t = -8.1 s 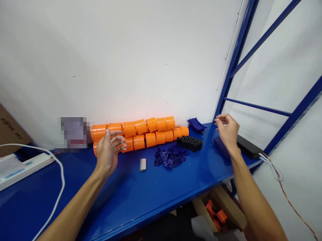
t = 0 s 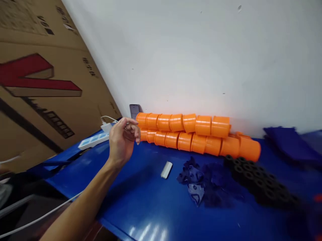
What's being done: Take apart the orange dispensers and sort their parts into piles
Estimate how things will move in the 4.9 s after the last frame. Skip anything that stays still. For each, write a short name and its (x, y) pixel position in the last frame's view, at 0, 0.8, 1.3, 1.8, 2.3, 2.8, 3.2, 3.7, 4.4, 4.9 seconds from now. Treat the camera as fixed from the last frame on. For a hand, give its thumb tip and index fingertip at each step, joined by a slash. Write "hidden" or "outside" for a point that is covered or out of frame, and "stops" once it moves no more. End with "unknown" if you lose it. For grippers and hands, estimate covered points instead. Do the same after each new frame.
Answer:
orange tape dispenser body: hidden hidden hidden (99, 144) (87, 131) (168, 172) (169, 167) (165, 167) (160, 180) (157, 178)
orange tape dispenser with blue flap: hidden hidden hidden hidden (112, 169) (105, 167) stops
curved blue plastic flap: hidden hidden hidden hidden hidden (151, 180) (156, 166) (174, 153) (181, 171) (177, 165)
small blue plastic clip: hidden hidden hidden hidden hidden hidden hidden (153, 134) (168, 144) (167, 144)
left hand: (126, 118)/(136, 125) (135, 128)/(139, 134) (123, 230)/(163, 215) (94, 124)/(103, 124) (75, 104)/(101, 114) (159, 137)/(168, 138) (166, 141)/(176, 143) (147, 131)/(164, 137) (170, 144)/(167, 149) (170, 143)/(163, 146)

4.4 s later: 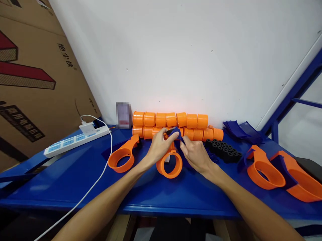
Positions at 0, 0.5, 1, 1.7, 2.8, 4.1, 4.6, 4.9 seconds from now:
orange tape dispenser body: (170, 159) (166, 160) (167, 160) (167, 158) (163, 148) (158, 146) (159, 147) (159, 148)
curved blue plastic flap: (183, 151) (180, 148) (182, 150) (182, 147) (199, 137) (253, 123) (254, 128) (252, 130)
small blue plastic clip: (175, 133) (173, 133) (173, 132) (171, 130) (160, 119) (149, 119) (151, 119) (152, 120)
left hand: (178, 131)/(173, 137) (176, 132)/(169, 136) (176, 131)/(169, 136) (175, 130)/(167, 135) (159, 118)/(170, 125) (148, 119)/(152, 129) (152, 119)/(156, 128) (154, 118)/(159, 128)
right hand: (181, 141)/(181, 143) (180, 141)/(182, 145) (179, 141)/(181, 143) (178, 139)/(181, 143) (200, 129)/(201, 133) (258, 118)/(259, 119) (260, 123)/(259, 123) (254, 125)/(254, 124)

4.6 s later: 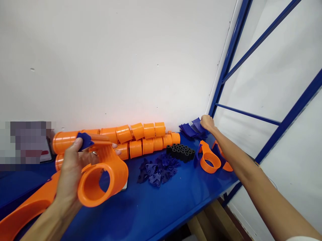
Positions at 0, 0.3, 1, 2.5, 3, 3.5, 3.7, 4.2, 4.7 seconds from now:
orange tape dispenser body: (103, 174) (104, 175) (116, 177) (111, 179) (99, 176) (87, 172) (94, 172) (112, 198) (115, 184)
small blue plastic clip: (85, 140) (87, 140) (110, 143) (158, 127) (136, 183) (139, 193) stops
black plastic roller: hidden hidden hidden (109, 141) (95, 140) (81, 139) (86, 138) (130, 153) (140, 141)
small metal blade: hidden hidden hidden hidden hidden hidden hidden (119, 152) (124, 144)
left hand: (86, 139)/(95, 150) (89, 138)/(101, 148) (105, 137)/(126, 145) (106, 138)/(106, 148) unknown
right hand: (202, 122)/(201, 121) (199, 124)/(199, 122) (165, 115)/(162, 120) (160, 124)/(160, 131) (137, 183)/(141, 180) (130, 208)/(128, 194) (135, 201)/(134, 195) (130, 156)/(130, 148) (145, 142)/(146, 140)

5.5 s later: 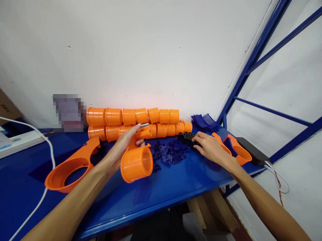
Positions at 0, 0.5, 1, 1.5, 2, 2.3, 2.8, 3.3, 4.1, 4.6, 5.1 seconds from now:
orange tape dispenser body: (137, 159) (140, 163) (141, 165) (125, 151) (113, 136) (113, 138) (114, 139) (118, 141) (186, 98) (189, 115) (185, 116)
black plastic roller: (194, 141) (188, 136) hidden hidden hidden hidden hidden hidden hidden hidden hidden
small metal blade: (144, 125) (149, 128) (147, 130) (168, 134) (139, 156) (139, 156) (139, 157) (138, 157) hidden hidden hidden
left hand: (144, 124)/(148, 126) (149, 126)/(151, 131) (152, 128)/(146, 138) (138, 118)/(129, 129) (92, 102)/(103, 112) (95, 102)/(103, 115) (96, 103)/(105, 115) (102, 104)/(109, 117) (108, 109)/(123, 115) (110, 110)/(124, 116) (113, 111)/(126, 117)
right hand: (195, 145)/(193, 144) (188, 138)/(185, 135) (151, 128)/(155, 131) (170, 136)/(177, 137) (142, 153)/(145, 156) (141, 156)/(145, 158) (140, 163)/(141, 157) (140, 158)/(139, 154) (193, 106)/(190, 111) (190, 112)/(190, 114) (191, 110)/(190, 114)

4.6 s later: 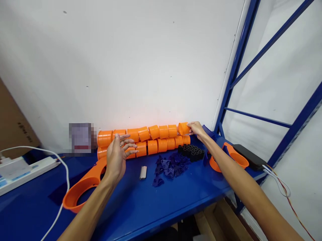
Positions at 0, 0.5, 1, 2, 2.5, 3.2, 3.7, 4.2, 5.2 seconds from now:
orange tape dispenser body: (215, 163) (215, 163) (215, 163) (220, 144) (140, 157) (147, 172) (143, 172) (141, 175) hidden
curved blue plastic flap: hidden hidden (208, 157) (214, 145) (145, 145) (155, 155) (152, 155) (151, 155) (187, 140)
left hand: (119, 132)/(129, 136) (121, 133)/(131, 136) (137, 138)/(142, 145) (143, 140)/(147, 147) unknown
right hand: (186, 125)/(186, 127) (186, 124)/(185, 127) (214, 131)/(212, 134) (221, 162)/(222, 164) (152, 162)/(150, 161) (152, 150)/(155, 151) (152, 150)/(151, 151) (153, 151)/(151, 151) (188, 136)/(186, 135)

